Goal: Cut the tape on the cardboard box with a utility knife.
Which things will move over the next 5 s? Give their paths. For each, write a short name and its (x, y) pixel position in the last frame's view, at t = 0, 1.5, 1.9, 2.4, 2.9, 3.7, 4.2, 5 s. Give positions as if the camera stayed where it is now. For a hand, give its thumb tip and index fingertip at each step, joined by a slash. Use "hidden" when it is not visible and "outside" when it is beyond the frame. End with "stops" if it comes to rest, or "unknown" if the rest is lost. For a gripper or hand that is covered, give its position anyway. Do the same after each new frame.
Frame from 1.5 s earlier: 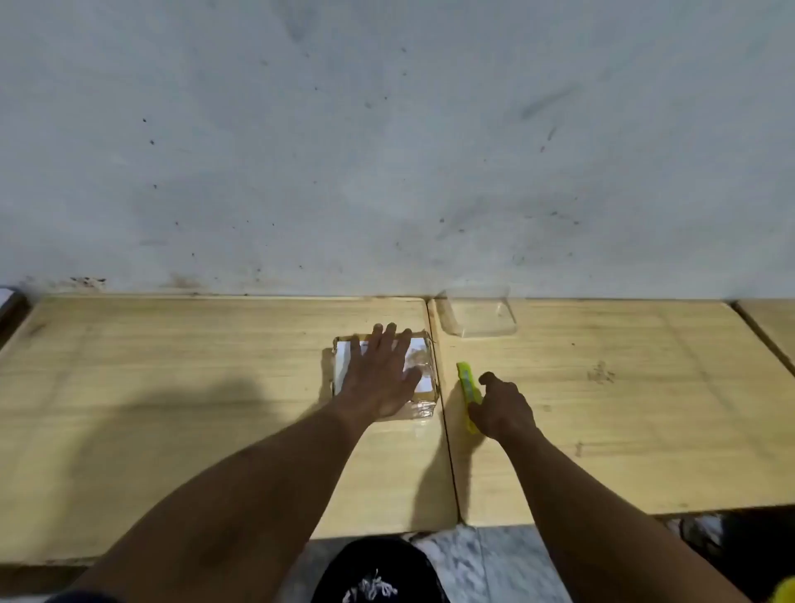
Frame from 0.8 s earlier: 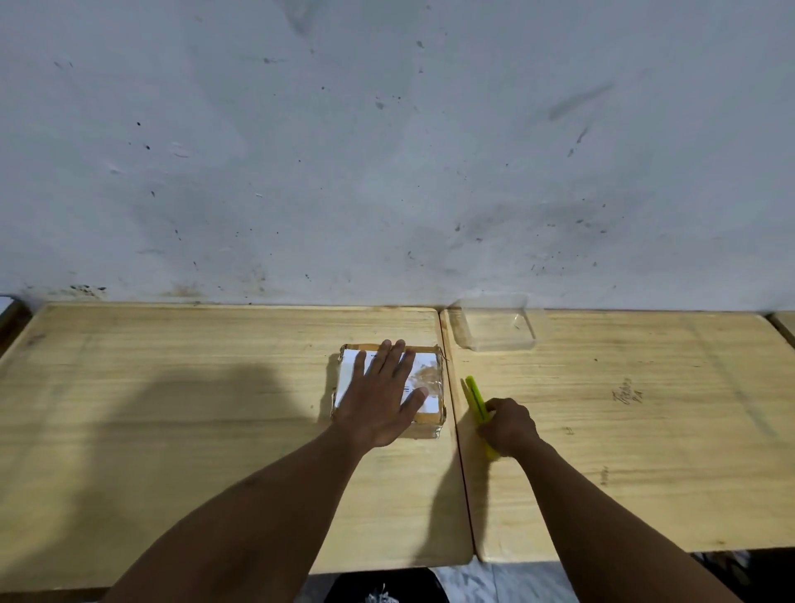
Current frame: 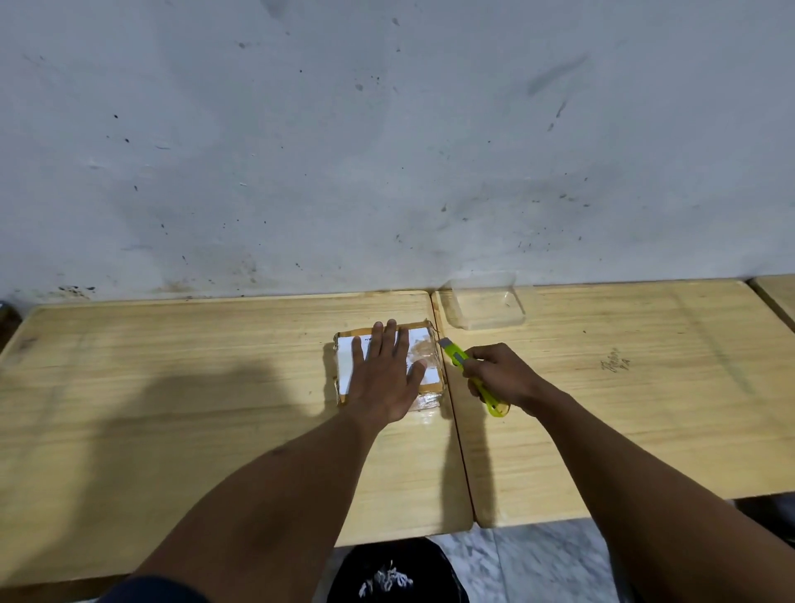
taped cardboard box with white label: (389, 367) (388, 368) (391, 370) (392, 368) (416, 354) (399, 361) stops
yellow-green utility knife: (475, 377) (472, 390) (483, 397) (509, 409) (502, 393) (478, 378) (467, 372) (473, 374)
left hand: (418, 359)/(402, 325) (420, 361)/(401, 326) (420, 362)/(404, 327) (400, 371)/(417, 344) (436, 356)/(428, 325) (415, 356)/(405, 325) stops
right hand: (470, 368)/(470, 380) (463, 388)/(467, 400) (474, 396)/(477, 404) (498, 405)/(499, 409) (494, 390)/(495, 394) (467, 368)/(462, 375) (457, 362)/(456, 372) (463, 369)/(460, 379)

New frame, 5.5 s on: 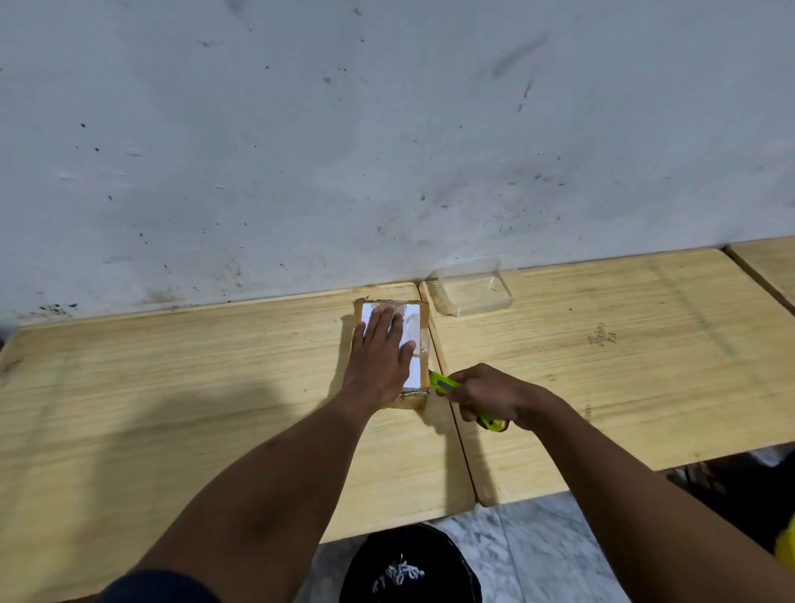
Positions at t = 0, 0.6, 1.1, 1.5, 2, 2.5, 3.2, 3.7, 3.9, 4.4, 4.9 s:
taped cardboard box with white label: (393, 351) (393, 351) (379, 352) (385, 365) stops
yellow-green utility knife: (467, 400) (498, 370) (488, 368) (489, 371) (485, 362) (474, 370) (474, 369) (482, 395) (483, 402) (488, 418) (513, 398)
left hand: (406, 340)/(396, 312) (413, 349)/(412, 317) (410, 354)/(387, 326) (390, 352)/(396, 319) (400, 341)/(381, 316) (410, 353)/(397, 318) stops
right hand: (456, 397)/(451, 406) (485, 369)/(481, 372) (479, 367)/(474, 369) (480, 371)/(474, 371) (477, 361)/(468, 355) (465, 364)/(452, 342) (470, 362)/(455, 363) (475, 382)/(462, 384) (477, 387)/(462, 385) (478, 402)/(464, 402) (504, 383)/(499, 393)

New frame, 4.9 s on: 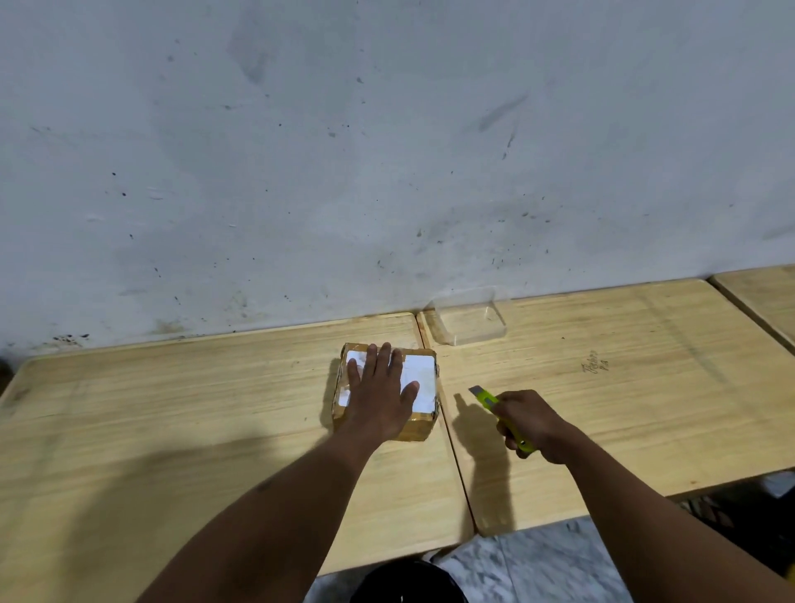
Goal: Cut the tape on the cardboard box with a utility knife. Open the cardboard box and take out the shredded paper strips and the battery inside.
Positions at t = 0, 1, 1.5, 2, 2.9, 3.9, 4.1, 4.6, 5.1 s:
taped cardboard box with white label: (386, 389) (389, 390) (360, 378) (358, 380) (363, 368) (348, 327) stops
yellow-green utility knife: (503, 420) (476, 429) stops
left hand: (412, 378)/(397, 346) (427, 426)/(415, 355) (302, 370)/(307, 365) (298, 358)/(320, 364) (306, 353)/(308, 336) (301, 311)/(299, 300) stops
right hand: (499, 410)/(494, 420) (431, 374)/(430, 348) (350, 439)/(322, 417) (381, 401)/(379, 362) (389, 318)/(400, 314) (365, 324)/(380, 284) (352, 349)/(344, 325) (340, 352)/(333, 334) (330, 361)/(328, 338)

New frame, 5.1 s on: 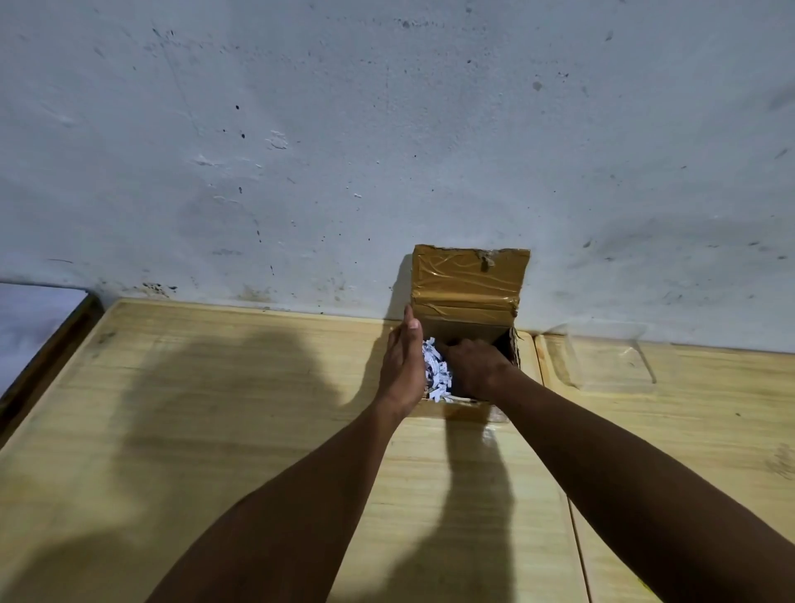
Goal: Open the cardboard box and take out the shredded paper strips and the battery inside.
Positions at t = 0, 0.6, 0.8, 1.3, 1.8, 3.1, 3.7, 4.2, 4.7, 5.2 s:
taped cardboard box with white label: (463, 338) (467, 347) (461, 378) stops
white shredded paper strips: (437, 372) (440, 358) (440, 370) (450, 529) (449, 541) (470, 563) (464, 549) (467, 559) (477, 550) (475, 550)
left hand: (415, 317)/(410, 300) (396, 309)/(401, 307) (381, 328)/(389, 316) (403, 478)/(395, 438) (402, 507)/(390, 457) (451, 505)/(458, 481) (452, 543)/(437, 466) (418, 495)/(405, 439) (408, 500)/(397, 447) (407, 502)/(396, 447)
right hand: (431, 379)/(430, 348) (443, 373)/(440, 340) (444, 390)/(439, 347) (466, 555)/(458, 489) (468, 583)/(448, 461) (474, 502)/(467, 472) (474, 490)/(467, 470) (461, 524)/(454, 475) (532, 488)/(518, 440) (539, 567)/(523, 551)

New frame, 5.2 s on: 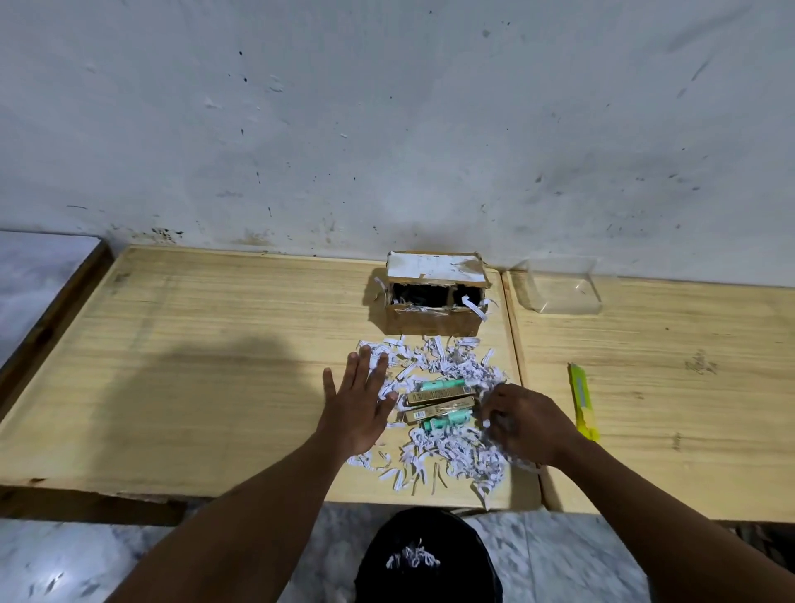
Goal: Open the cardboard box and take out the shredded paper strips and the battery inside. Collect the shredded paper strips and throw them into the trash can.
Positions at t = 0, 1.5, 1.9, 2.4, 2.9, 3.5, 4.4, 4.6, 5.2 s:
white shredded paper strips: (447, 429) (449, 425) (449, 425) (449, 425) (449, 425) (449, 425) (449, 425) (441, 415) (433, 381)
bunch of green batteries with cardboard strips: (440, 404) (429, 393) (432, 381) (428, 380) (473, 356) (625, 373) (622, 403) stops
left hand: (391, 393)/(382, 354) (388, 389)/(380, 354) (390, 388)/(381, 353) (388, 388)/(381, 353) (398, 390)/(387, 354) (406, 391)/(395, 355) (405, 397)/(395, 356) (404, 482)/(398, 385) (427, 411)/(412, 357)
right hand: (496, 432)/(485, 424) (443, 415)/(444, 387) (435, 401)/(430, 364) (424, 389)/(427, 361) (460, 367)/(456, 341) (627, 383)/(633, 372) (545, 377)/(563, 344) (489, 473)/(509, 387) (456, 399)/(477, 352)

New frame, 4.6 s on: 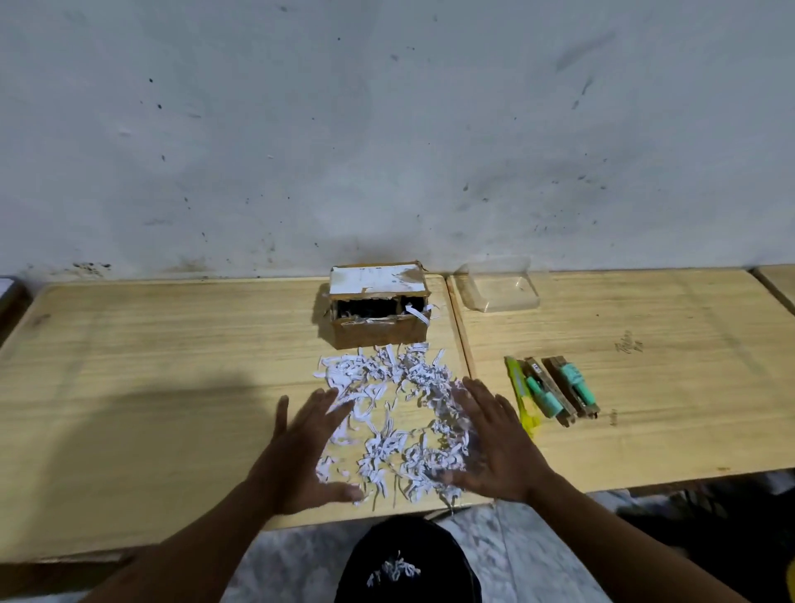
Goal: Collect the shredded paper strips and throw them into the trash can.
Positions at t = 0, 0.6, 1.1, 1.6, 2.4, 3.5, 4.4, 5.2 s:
white shredded paper strips: (397, 423) (388, 390) (391, 397) (392, 410) (403, 414) (398, 392) (396, 394) (432, 559)
left hand: (361, 496)/(349, 399) (380, 421)/(362, 368) (368, 395)/(343, 351) (372, 411)/(359, 361) (371, 395)/(356, 349) (385, 411)/(375, 368) (378, 403)/(368, 390) (419, 594)/(400, 568)
right hand: (443, 473)/(456, 387) (407, 405)/(424, 357) (419, 360)/(422, 336) (413, 379)/(411, 359) (433, 343)/(421, 332) (407, 416)/(410, 365) (409, 407)/(408, 384) (446, 593)/(451, 568)

